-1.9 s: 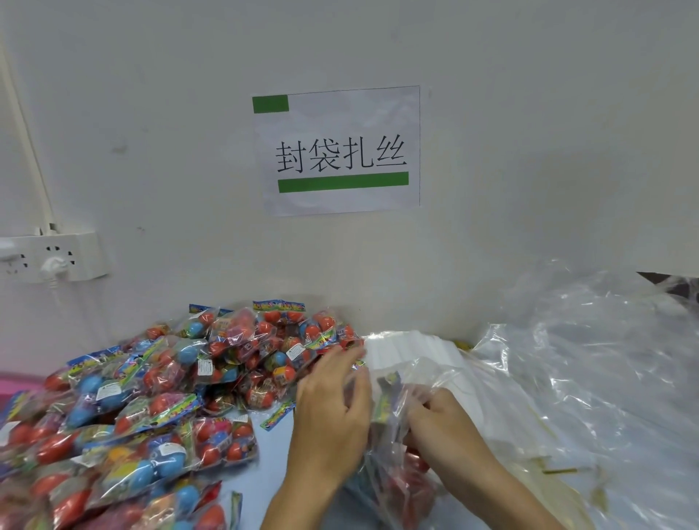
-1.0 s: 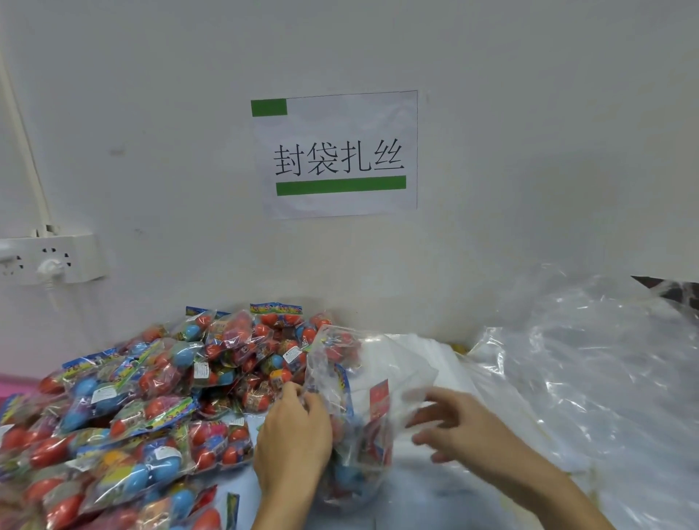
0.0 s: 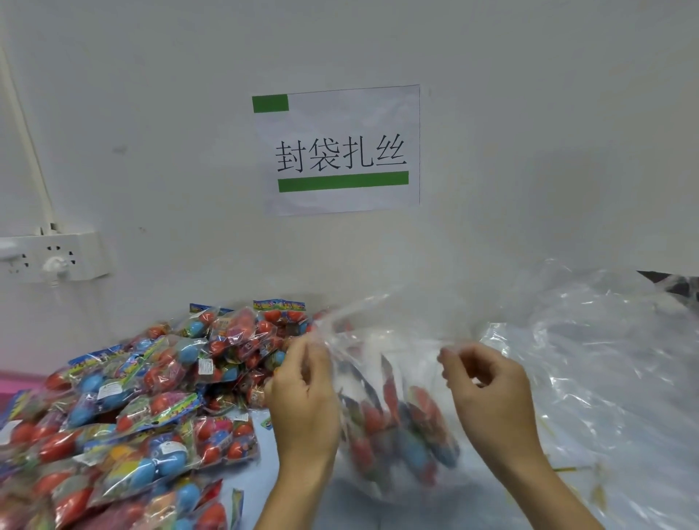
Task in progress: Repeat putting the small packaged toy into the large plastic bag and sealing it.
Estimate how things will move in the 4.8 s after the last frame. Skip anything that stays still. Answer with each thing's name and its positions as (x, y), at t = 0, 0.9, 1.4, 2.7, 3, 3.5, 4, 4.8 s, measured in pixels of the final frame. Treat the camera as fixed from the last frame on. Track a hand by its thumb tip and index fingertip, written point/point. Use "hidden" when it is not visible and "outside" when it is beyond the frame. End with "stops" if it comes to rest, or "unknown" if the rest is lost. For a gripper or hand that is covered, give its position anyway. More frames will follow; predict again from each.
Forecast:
clear plastic bag of packaged toy eggs: (391, 421) (405, 442) (405, 433) (407, 402) (406, 406) (404, 417) (396, 434) (416, 440)
left hand: (312, 333)/(337, 355) (336, 355)/(335, 322) (406, 492)/(392, 372) (407, 460)/(390, 378) (398, 466)/(389, 376) (405, 456)/(390, 384) (403, 405)/(385, 381) (385, 379)/(388, 350)
right hand: (442, 350)/(438, 371) (449, 364)/(445, 352) (423, 503)/(406, 366) (411, 432)/(416, 352) (408, 436)/(414, 360) (395, 449)/(400, 366) (404, 395)/(398, 366) (470, 309)/(436, 278)

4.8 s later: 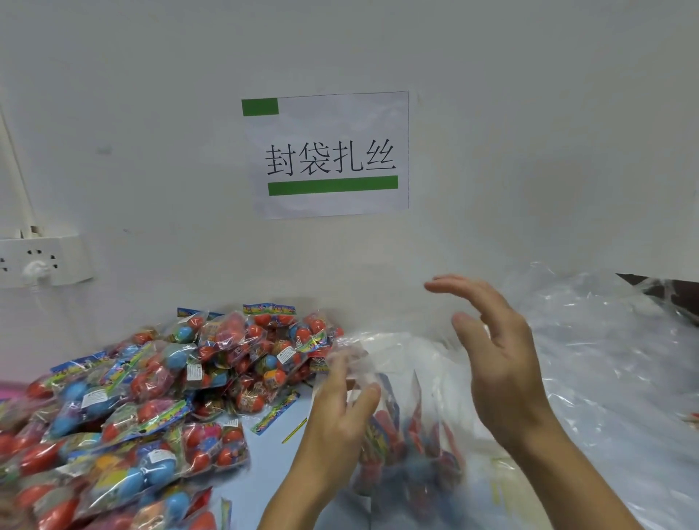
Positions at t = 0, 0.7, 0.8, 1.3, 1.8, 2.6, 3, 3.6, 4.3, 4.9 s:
clear plastic bag of packaged toy eggs: (406, 443) (404, 454) (404, 455) (396, 456) (395, 454) (398, 451) (395, 448) (390, 444) (392, 444) (384, 447)
left hand: (376, 383)/(378, 353) (368, 366)/(382, 340) (353, 357)/(369, 355) (359, 357)/(367, 348) (327, 344)/(348, 363) (331, 343)/(352, 367) (341, 343)/(358, 360) (337, 344)/(349, 351) (340, 358)/(326, 329) (347, 406)/(343, 338)
right hand: (458, 314)/(425, 283) (389, 364)/(390, 356) (391, 384)/(397, 396) (419, 396)/(393, 409) (425, 372)/(384, 370) (435, 398)/(405, 397) (443, 428)/(438, 425) (430, 329)/(433, 314) (472, 328)/(462, 305) (464, 402)/(448, 354)

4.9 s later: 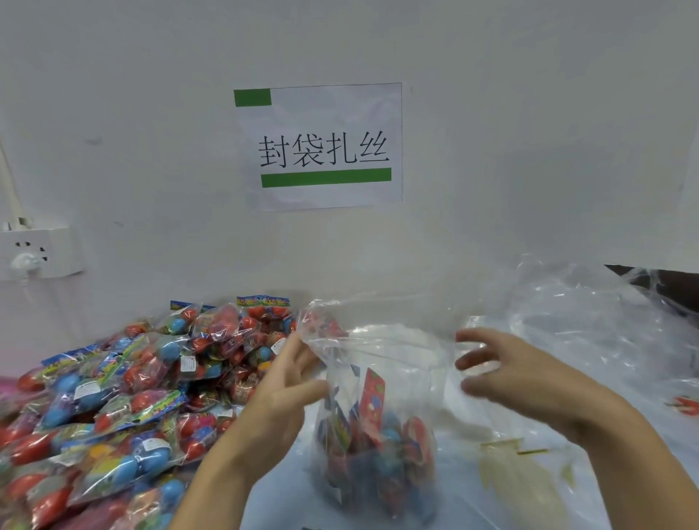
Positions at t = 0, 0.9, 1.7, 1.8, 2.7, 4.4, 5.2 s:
clear plastic bag of packaged toy eggs: (377, 432) (385, 446) (360, 427) (361, 428) (368, 439) (383, 388) (361, 379)
left hand: (340, 392)/(337, 326) (420, 408)/(406, 354) (370, 372)/(370, 356) (369, 373)/(373, 363) (374, 381)/(389, 379) (356, 359)/(401, 384) (349, 343)/(368, 346)
right hand: (455, 387)/(440, 341) (358, 329)/(346, 350) (322, 474)/(325, 369) (319, 473)/(319, 385) (349, 423)/(327, 420) (406, 322)/(385, 343) (373, 326)/(353, 332)

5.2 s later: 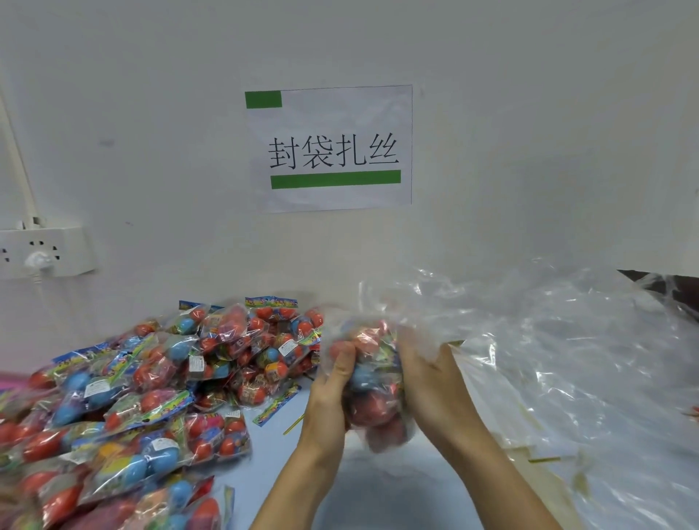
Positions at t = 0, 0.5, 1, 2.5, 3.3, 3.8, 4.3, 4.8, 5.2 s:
clear plastic bag of packaged toy eggs: (371, 382) (423, 376) (388, 395) (365, 431) (364, 422) (358, 414) (354, 421) (392, 445) (389, 445)
gold twist tie: hidden hidden hidden outside outside outside (370, 449) hidden hidden
left hand: (359, 346)/(378, 349) (406, 420)/(396, 342) (375, 358)/(389, 362) (348, 355)/(355, 371) (339, 370)/(351, 368) (322, 362)/(332, 353) (332, 365)/(346, 360) (381, 371)/(388, 375) (378, 371)/(383, 371)
right hand: (384, 329)/(363, 335) (468, 331)/(436, 323) (397, 322)/(369, 332) (351, 378)/(345, 385) (364, 384)/(360, 370) outside (377, 457)/(382, 477) (399, 383)/(398, 403) (397, 389)/(381, 403)

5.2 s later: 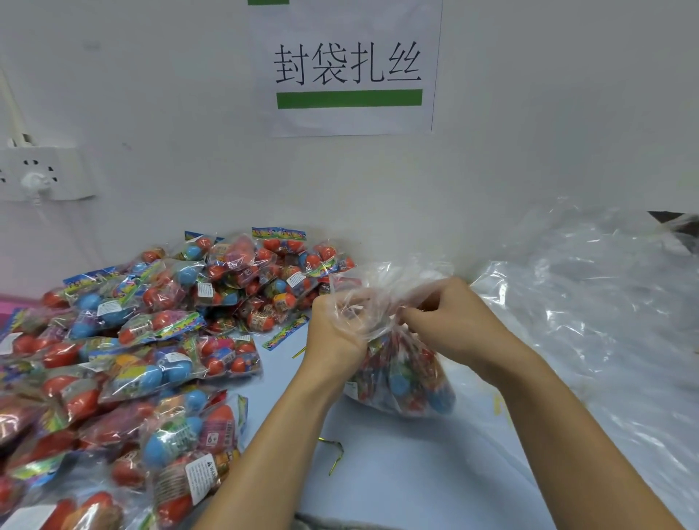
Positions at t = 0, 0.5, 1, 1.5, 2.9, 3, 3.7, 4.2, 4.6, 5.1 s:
clear plastic bag of packaged toy eggs: (398, 366) (398, 366) (404, 369) (402, 373) (418, 369) (416, 369) (391, 356) (402, 353) (395, 353) (396, 353)
left hand: (389, 298)/(394, 297) (385, 292)/(390, 295) (392, 293)/(395, 298) (392, 297)/(391, 289) (389, 315)/(398, 313) (387, 315)/(397, 313) (381, 295)/(387, 294) (384, 303)/(396, 298) (375, 298)/(380, 303) (381, 311)/(399, 314)
right hand: (407, 316)/(391, 328) (391, 323)/(385, 321) (392, 310)/(378, 314) (382, 315)/(376, 342) (410, 316)/(417, 327) (411, 315)/(408, 329) (390, 307)/(384, 316) (397, 301)/(390, 310) (393, 308)/(391, 320) (397, 303)/(395, 314)

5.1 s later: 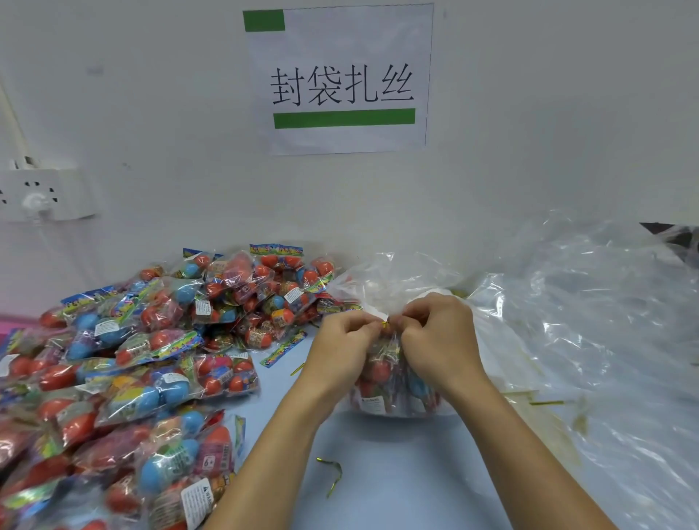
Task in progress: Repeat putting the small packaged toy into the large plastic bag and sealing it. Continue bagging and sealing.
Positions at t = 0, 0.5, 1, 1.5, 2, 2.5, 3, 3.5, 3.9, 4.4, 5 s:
clear plastic bag of packaged toy eggs: (393, 369) (392, 369) (377, 368) (407, 361) (408, 329) (367, 327) (396, 316) (407, 319) (405, 324) (488, 268) hidden
gold twist tie: (388, 325) hidden hidden hidden (431, 282) (397, 287) hidden hidden hidden hidden hidden
left hand: (377, 327)/(395, 331) (382, 317)/(379, 310) (380, 313)/(386, 312) (394, 308)/(403, 318) (380, 290)/(373, 297) (335, 282)/(345, 288) (404, 305)/(401, 274) (376, 289)/(383, 295) (405, 307)/(364, 288) (430, 336)/(397, 286) (433, 347)/(423, 313)
right hand: (394, 319)/(391, 330) (405, 329)/(398, 344) (386, 325)/(375, 326) (399, 305)/(394, 309) (444, 277)/(438, 284) (407, 288)/(394, 314) (407, 270)/(380, 291) (424, 298)/(384, 292) (414, 300)/(395, 304) (502, 250)/(492, 254) (671, 193)/(641, 192)

